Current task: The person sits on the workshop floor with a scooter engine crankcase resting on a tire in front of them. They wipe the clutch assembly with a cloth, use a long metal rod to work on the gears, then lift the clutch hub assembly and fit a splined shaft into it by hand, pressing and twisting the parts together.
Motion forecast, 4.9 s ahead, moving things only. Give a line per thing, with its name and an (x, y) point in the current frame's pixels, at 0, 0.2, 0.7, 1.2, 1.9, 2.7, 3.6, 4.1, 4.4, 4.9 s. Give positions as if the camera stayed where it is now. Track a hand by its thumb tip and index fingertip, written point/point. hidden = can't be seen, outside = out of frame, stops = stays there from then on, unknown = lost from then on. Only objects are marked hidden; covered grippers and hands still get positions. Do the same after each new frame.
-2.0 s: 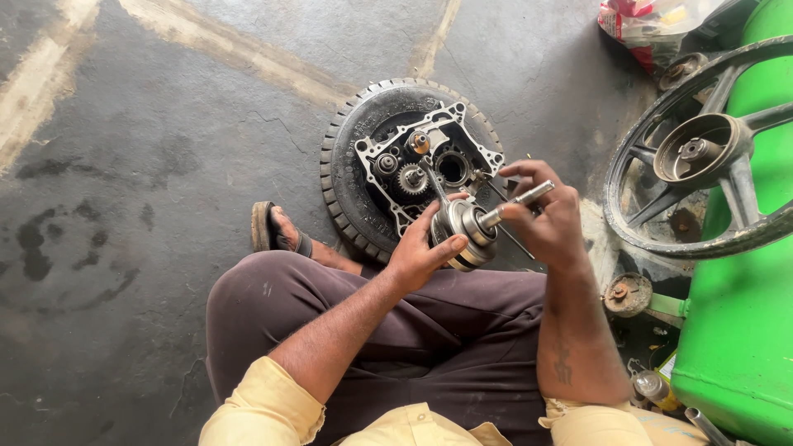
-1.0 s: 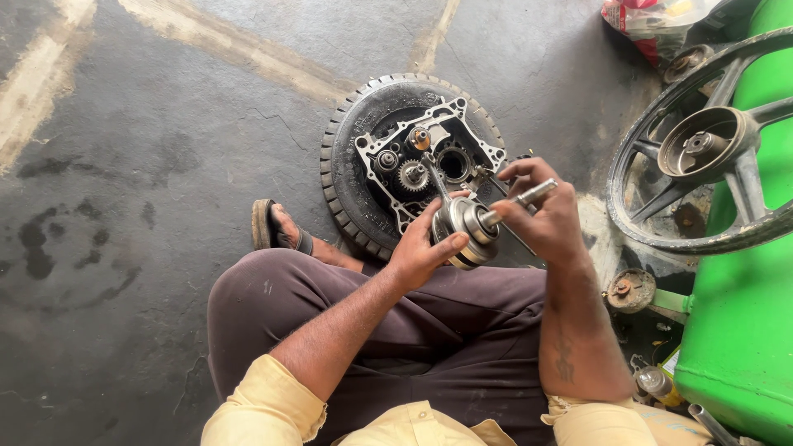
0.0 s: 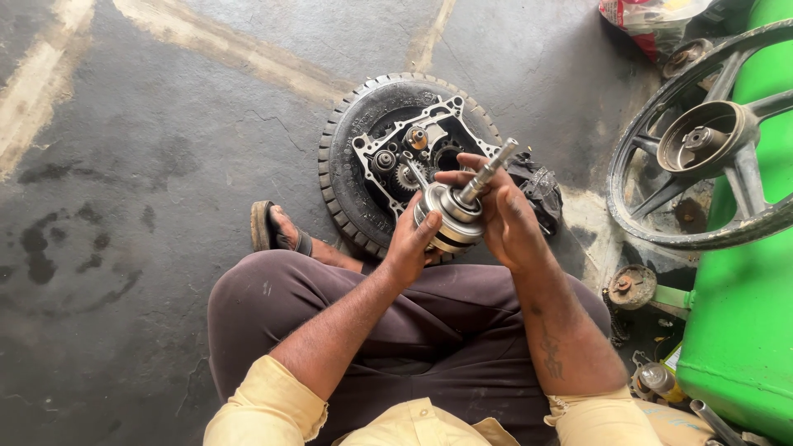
steel crankshaft assembly with bearing and splined shaft: (455, 209) (448, 201) (441, 194) (448, 200) (450, 199) (440, 193) (454, 205) (426, 181) (435, 183) (455, 199)
left hand: (435, 214)/(441, 190) (423, 205)/(438, 184) (412, 196)/(431, 183) (426, 206)/(433, 168) (427, 204)/(436, 172) (418, 204)/(420, 155) (432, 209)/(437, 179) (401, 186)/(410, 153) (408, 186)/(419, 157) (431, 200)/(439, 183)
right hand: (509, 190)/(463, 157) (524, 171)/(485, 160) (507, 186)/(474, 154) (582, 157)/(509, 168) (530, 173)/(476, 151) (567, 163)/(497, 163) (517, 176)/(453, 151) (537, 162)/(487, 151) (507, 176)/(471, 143) (508, 169)/(454, 151)

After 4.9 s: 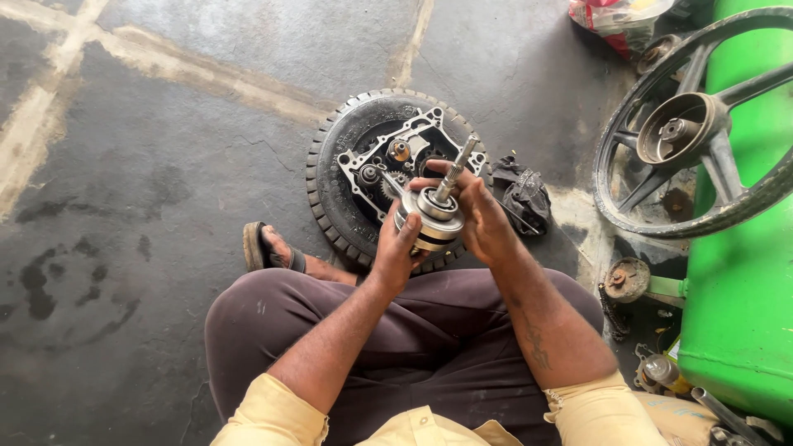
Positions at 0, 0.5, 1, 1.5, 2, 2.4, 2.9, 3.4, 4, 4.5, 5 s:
steel crankshaft assembly with bearing and splined shaft: (435, 211) (419, 202) (420, 202) (433, 212) (418, 203) (423, 206) (431, 212) (419, 204) (428, 209) (433, 213) (424, 210)
left hand: (411, 213)/(421, 196) (396, 206)/(400, 174) (395, 208)/(405, 179) (414, 218)/(417, 185) (392, 207)/(401, 177) (398, 208)/(408, 181) (411, 215)/(416, 189) (393, 205)/(408, 186) (407, 213)/(414, 189) (414, 219)/(416, 186) (408, 219)/(408, 182)
right hand: (480, 177)/(430, 165) (548, 159)/(489, 165) (483, 181)/(449, 157) (517, 161)/(462, 180) (485, 178)/(454, 162) (471, 195)/(455, 150) (513, 172)/(474, 141) (504, 176)/(473, 144) (508, 159)/(476, 153) (442, 208)/(452, 146) (440, 220)/(467, 141)

